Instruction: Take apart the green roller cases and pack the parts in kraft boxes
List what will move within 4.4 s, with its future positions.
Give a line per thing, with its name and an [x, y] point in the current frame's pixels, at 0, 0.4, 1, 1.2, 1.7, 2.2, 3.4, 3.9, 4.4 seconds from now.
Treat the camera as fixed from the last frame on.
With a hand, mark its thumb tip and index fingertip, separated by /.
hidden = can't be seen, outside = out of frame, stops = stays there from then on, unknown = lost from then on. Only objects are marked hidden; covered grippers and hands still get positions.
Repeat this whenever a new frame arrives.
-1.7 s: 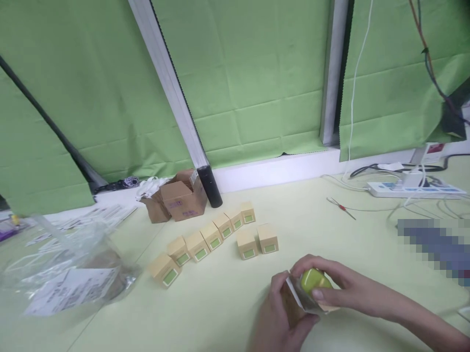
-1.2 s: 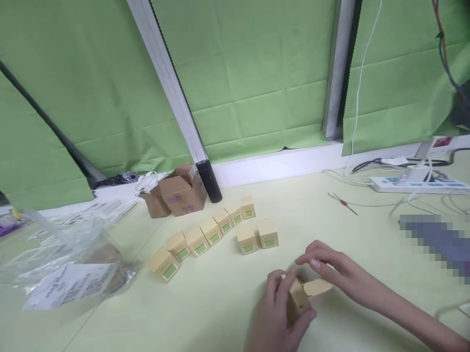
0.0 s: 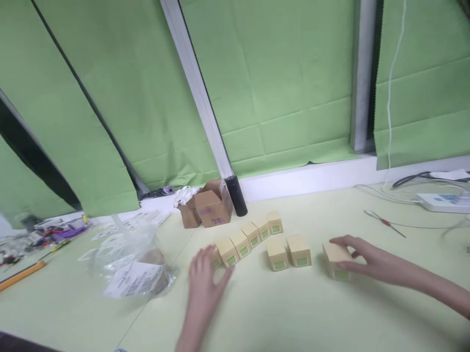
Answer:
small kraft box with green label: hidden hidden hidden hidden hidden hidden [245, 236] [246, 236] [274, 245]
small kraft box with green label: [214, 256] [212, 255] [212, 254] [213, 252] [231, 237] [260, 229] stops
small kraft box with green label: [228, 252] [228, 252] [227, 254] [226, 253] [243, 243] [271, 232] [274, 226] stops
small kraft box with green label: [241, 244] [241, 244] [241, 244] [239, 245] [257, 241] [286, 231] [288, 225] stops
small kraft box with green label: [251, 235] [251, 235] [251, 235] [251, 236] [270, 236] [302, 228] stops
small kraft box with green label: [262, 229] [262, 229] [262, 229] [262, 229] [283, 233] [317, 227] stops
small kraft box with green label: [275, 223] [275, 223] [275, 223] [273, 223] [298, 230] [334, 225] stops
small kraft box with green label: [278, 255] [277, 255] [299, 224] [284, 220] [313, 228] [354, 225] stops
small kraft box with green label: [299, 250] [295, 253] [315, 229] [298, 219] [329, 230] [372, 229] [375, 222] stops
small kraft box with green label: [338, 260] [316, 256] [333, 230] [311, 218] [345, 224] [393, 232] [397, 220] stops
left hand: [229, 269]/[216, 251] [223, 259]/[211, 243] [222, 258]/[207, 242] [221, 257]/[209, 244] [240, 248]/[235, 229] [271, 235]/[262, 220] [253, 243]/[240, 234] [251, 239]/[233, 232] [280, 257]/[267, 236]
right hand: [341, 262]/[330, 245] [297, 256]/[287, 233] [300, 222]/[299, 214] [286, 215]/[284, 209] [316, 232]/[309, 217] [357, 231]/[344, 210] unknown

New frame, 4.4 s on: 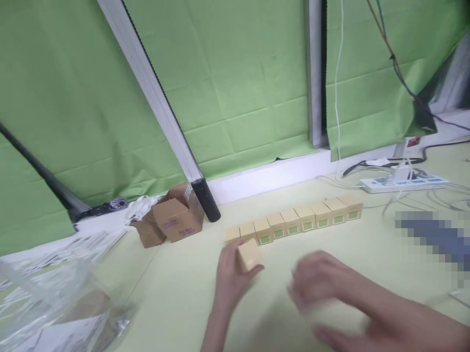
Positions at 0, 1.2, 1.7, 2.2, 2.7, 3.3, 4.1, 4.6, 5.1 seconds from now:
small kraft box with green label: [250, 255] [266, 265] [265, 260] [204, 278] [189, 286] stops
small kraft box with green label: [233, 237] [233, 237] [233, 237] [232, 241] [253, 256] [284, 274] [243, 247] [208, 246] [212, 264]
green roller case: hidden [303, 250] [309, 252] [316, 254] stops
left hand: [257, 266]/[241, 245] [271, 273]/[257, 255] [256, 252]/[266, 250] [208, 261]/[194, 258] [248, 275]/[236, 236] [271, 290]/[282, 266] [239, 246]/[239, 244] [206, 248]/[209, 243] unknown

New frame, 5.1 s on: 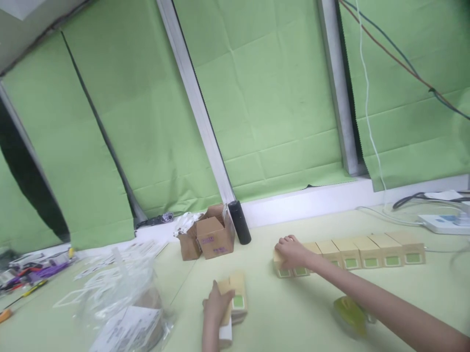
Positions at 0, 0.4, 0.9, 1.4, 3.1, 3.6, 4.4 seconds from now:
small kraft box with green label: [249, 281] [250, 296] stops
small kraft box with green label: [283, 263] [284, 270] [319, 310] [332, 322] [238, 275] [245, 282] [241, 280]
small kraft box with green label: [300, 264] [300, 264] [300, 264] [300, 264] [299, 257] [297, 259] [321, 291]
right hand: [273, 259]/[270, 248] [293, 286]/[292, 265] [327, 300]/[321, 303] [327, 305]/[324, 308] [283, 255]/[279, 244] [302, 271]/[302, 253] [320, 285]/[320, 291]

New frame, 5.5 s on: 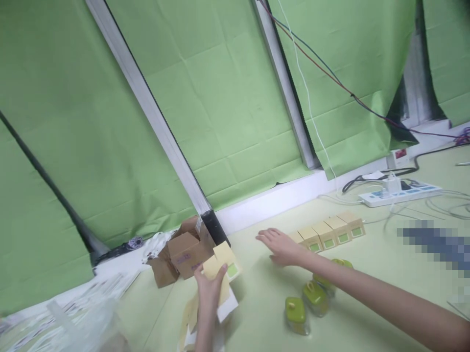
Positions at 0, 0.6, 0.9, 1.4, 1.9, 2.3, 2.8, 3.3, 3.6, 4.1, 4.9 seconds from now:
small kraft box with green label: [222, 269] [207, 284] stops
small kraft box with green label: hidden [265, 261] [271, 277] [258, 281] [257, 272] [239, 280] [219, 288] [195, 305] stops
small kraft box with green label: [296, 240] [296, 240] [296, 240] [296, 240] [296, 240] [296, 240] [295, 237] [293, 242] [277, 255] [277, 289] [272, 286]
green roller case: hidden hidden hidden [271, 264] [282, 276] [290, 285] stops
left hand: [226, 265]/[214, 260] [254, 277]/[240, 245] [265, 293]/[267, 265] [257, 295]/[253, 275] [255, 268]/[258, 267] unknown
right hand: [268, 255]/[259, 244] [279, 272]/[272, 250] [280, 283]/[280, 284] [281, 259]/[281, 264] [277, 275]/[261, 274] [271, 251]/[264, 246] [289, 235]/[285, 227] [282, 235]/[280, 230] [285, 264]/[271, 245] [301, 283]/[280, 276] [297, 280]/[287, 278]

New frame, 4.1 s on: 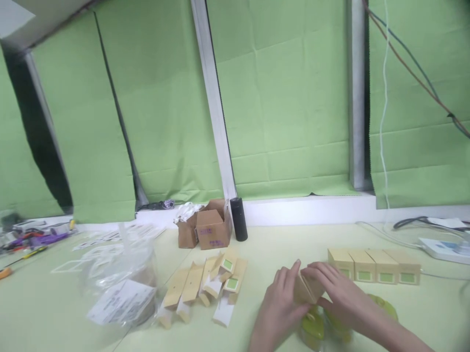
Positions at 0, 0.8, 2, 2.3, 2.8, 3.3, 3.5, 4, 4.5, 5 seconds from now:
small kraft box with green label: [308, 286] [309, 281] [287, 262] [262, 273] [287, 265] stops
small kraft box with green label: [342, 264] [342, 264] [342, 264] [342, 259] [305, 274] [306, 283] [287, 265] [288, 265] [261, 270] [278, 255]
small kraft box with green label: [363, 266] [363, 266] [363, 266] [363, 266] [363, 266] [363, 266] [363, 266] [363, 266] [365, 264] [321, 254]
green roller case: hidden hidden hidden hidden hidden [299, 275] [317, 248] [347, 272] stops
left hand: [309, 308]/[299, 263] [292, 299]/[308, 280] [268, 262]/[262, 259] [250, 269]/[243, 252] [298, 289]/[295, 259] [294, 288]/[293, 271] [288, 274]/[271, 252] [279, 260]/[277, 260] [254, 263]/[242, 249] [287, 265]/[275, 237]
right hand: [324, 296]/[303, 278] [323, 289]/[312, 283] [296, 271]/[287, 261] [331, 249]/[328, 240] [314, 291]/[309, 278] [308, 271]/[307, 273] [325, 248]/[324, 251] [304, 281]/[286, 269] [339, 256]/[330, 239] [331, 266]/[328, 249]

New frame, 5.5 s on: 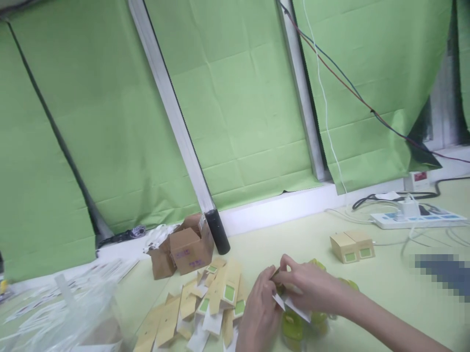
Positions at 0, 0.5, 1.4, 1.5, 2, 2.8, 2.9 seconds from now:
small kraft box with green label: [283, 290] [258, 279] [270, 276] [272, 278] [223, 261] [229, 284] [229, 284]
small kraft box with green label: [344, 247] [344, 247] [344, 247] [344, 247] [350, 245] [303, 294] [304, 299]
green roller case: hidden [311, 247] [334, 266] stops
left hand: [273, 300]/[278, 284] [264, 287]/[249, 269] [260, 270]/[265, 268] [263, 269]/[268, 268] [222, 255]/[210, 254] [286, 313]/[286, 266] [284, 318]/[288, 270]
right hand: [286, 290]/[278, 294] [310, 240]/[312, 243] [292, 287]/[277, 285] [294, 288]/[281, 289] [327, 242]/[320, 231] [315, 303]/[307, 289] [320, 309]/[302, 290]

